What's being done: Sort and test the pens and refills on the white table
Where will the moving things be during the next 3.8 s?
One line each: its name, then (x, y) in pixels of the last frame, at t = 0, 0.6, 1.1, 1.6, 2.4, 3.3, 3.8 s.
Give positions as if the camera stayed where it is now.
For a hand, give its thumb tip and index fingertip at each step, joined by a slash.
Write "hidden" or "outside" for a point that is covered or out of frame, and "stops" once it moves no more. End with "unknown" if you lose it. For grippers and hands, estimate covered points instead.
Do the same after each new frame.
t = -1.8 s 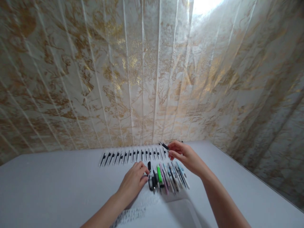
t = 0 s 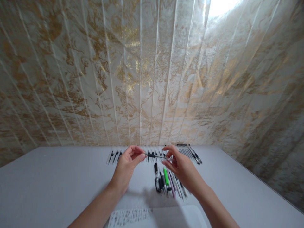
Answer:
clear pen with black grip: (158, 156) (158, 156) (165, 159) (176, 200) (172, 206) (186, 194) (191, 202)
left hand: (147, 154)/(143, 152) (146, 154)/(141, 152) (153, 160)/(147, 157) (145, 188)/(157, 181) (143, 187)/(153, 181) (155, 193)/(157, 188) (155, 169)/(157, 167)
right hand: (163, 160)/(162, 153) (171, 150)/(173, 163) (166, 150)/(165, 157) (159, 200)/(161, 203) (158, 205)/(162, 213) (169, 187)/(167, 187) (175, 189)/(171, 186)

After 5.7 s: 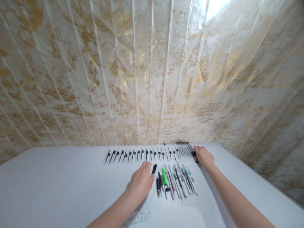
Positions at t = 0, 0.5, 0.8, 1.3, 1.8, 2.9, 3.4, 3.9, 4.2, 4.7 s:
clear pen with black grip: (194, 153) (200, 157) stops
black and silver pen barrel: (154, 169) (157, 167) (165, 164) (178, 156) (176, 159) (173, 161) (161, 170) (162, 173) (164, 170) (167, 166)
black pen grip section: (158, 186) (158, 186) (159, 187) hidden hidden hidden hidden (136, 155) stops
black ink refill: (160, 181) (160, 181) (160, 181) (160, 181) (158, 181) (154, 169) (153, 162) (163, 151) (169, 148) (174, 143)
left hand: (151, 174)/(153, 168) (150, 171)/(151, 171) (158, 177)/(156, 168) (144, 183)/(150, 179) (156, 187)/(154, 186) (142, 172)/(141, 178) (133, 143)/(136, 137) (144, 156)/(146, 157) (147, 158)/(150, 160) (147, 158)/(148, 156)
right hand: (194, 148)/(195, 150) (168, 164)/(159, 157) (172, 167)/(163, 165) (184, 162)/(180, 162) (180, 167)/(178, 166) (175, 163)/(170, 164) (159, 173)/(160, 173) (163, 167)/(164, 166) (166, 164)/(166, 164) (170, 159)/(165, 155)

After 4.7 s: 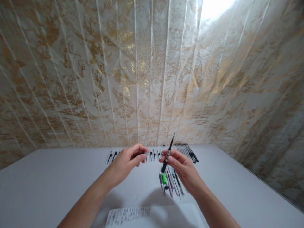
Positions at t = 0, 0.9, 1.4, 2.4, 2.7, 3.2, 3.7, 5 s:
black and silver pen barrel: (165, 163) (172, 160) (173, 159) (167, 165) (163, 166) (166, 165) (171, 162) (172, 160)
black pen grip section: (138, 155) (134, 151) (136, 154) (146, 163) (150, 164) (150, 162) stops
black ink refill: (171, 142) (159, 155) (157, 156) hidden hidden hidden hidden hidden
left hand: (147, 156)/(148, 155) (144, 151)/(144, 151) (145, 157)/(145, 156) (154, 167)/(156, 165) (157, 169)/(158, 166) (158, 167)/(159, 163) (156, 164)/(156, 161) (154, 163)/(156, 162)
right hand: (168, 157)/(164, 154) (167, 160)/(163, 158) (168, 160)/(163, 159) (161, 168)/(161, 167) (165, 163)/(163, 174) (168, 162)/(172, 179) (174, 154)/(178, 170) (175, 158)/(178, 163)

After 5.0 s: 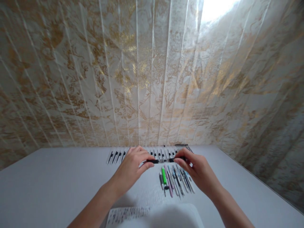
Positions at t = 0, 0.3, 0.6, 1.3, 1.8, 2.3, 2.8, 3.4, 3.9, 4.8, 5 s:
black and silver pen barrel: (172, 160) (171, 162) (171, 160) (197, 185) (175, 208) (175, 209) (175, 209) (170, 210) (172, 180) (194, 152) (193, 153)
black pen grip section: (152, 161) (153, 161) (152, 159) (175, 178) (164, 210) (161, 210) (161, 210) (147, 212) (160, 205) (197, 161) (196, 160)
left hand: (154, 163)/(157, 162) (153, 161)/(152, 162) (153, 160)/(152, 160) (136, 202)/(142, 198) (130, 212)/(135, 213) (130, 212)/(136, 213) (130, 213)/(136, 213) (145, 218)/(144, 214) unknown
right hand: (175, 159)/(178, 163) (173, 158)/(174, 164) (173, 160)/(177, 169) (168, 175)/(165, 176) (153, 207)/(158, 214) (152, 207)/(158, 215) (153, 208)/(159, 216) (147, 209)/(144, 205) (168, 178)/(172, 159) (193, 151)/(194, 148) (193, 152)/(192, 149)

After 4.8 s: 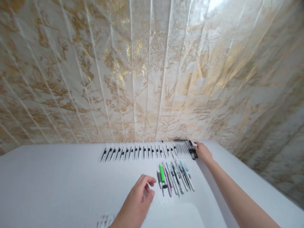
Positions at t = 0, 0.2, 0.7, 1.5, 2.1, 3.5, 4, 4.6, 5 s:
green pen barrel: (162, 174) (162, 174) (162, 174) (159, 178) (164, 155) (170, 165) (165, 169) (164, 165) (161, 168)
gray pen grip section: (159, 178) (159, 178) (155, 187) (142, 200) hidden (137, 212) stops
small black pen clicker: (165, 186) (165, 186) (165, 186) (165, 186) (165, 186) (165, 186) (165, 186) (153, 167) (153, 166)
left hand: (153, 189)/(156, 185) (154, 184)/(159, 174) (150, 189)/(158, 181) (141, 185)/(146, 186) (152, 181)/(156, 181) (151, 172)/(154, 172) (156, 170)/(156, 169) (152, 170)/(154, 170) (152, 168)/(154, 169)
right hand: (192, 146)/(193, 143) (192, 147)/(192, 145) (170, 167)/(162, 165) (156, 177)/(155, 173) (162, 159)/(162, 149) (173, 168)/(169, 166) (166, 172)/(165, 169) (166, 168)/(166, 167) (164, 171)/(163, 170)

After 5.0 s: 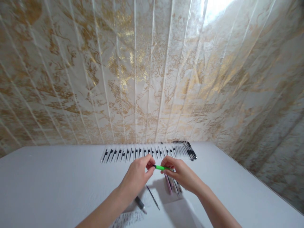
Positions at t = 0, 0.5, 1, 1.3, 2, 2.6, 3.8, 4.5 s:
green pen barrel: (161, 168) (161, 166) (150, 191) (154, 183) (164, 164) (157, 161) (146, 177) (150, 174)
gray pen grip section: (140, 203) (140, 203) (137, 208) (137, 193) (146, 187) (135, 171) (134, 179) (135, 177)
black ink refill: (153, 198) (153, 198) (145, 188) (145, 190) (154, 172) (145, 165) hidden hidden
left hand: (153, 168)/(155, 168) (149, 172)/(154, 169) (130, 204)/(138, 203) (132, 195)/(136, 193) (151, 191)/(149, 188) (140, 172)/(142, 170) (141, 179)/(144, 179) (141, 178)/(143, 177)
right hand: (165, 171)/(163, 170) (163, 171)/(162, 169) (155, 195)/(152, 191) (157, 188)/(155, 189) (156, 166)/(159, 169) (158, 162)/(158, 164) (151, 174)/(149, 181) (154, 168)/(154, 174)

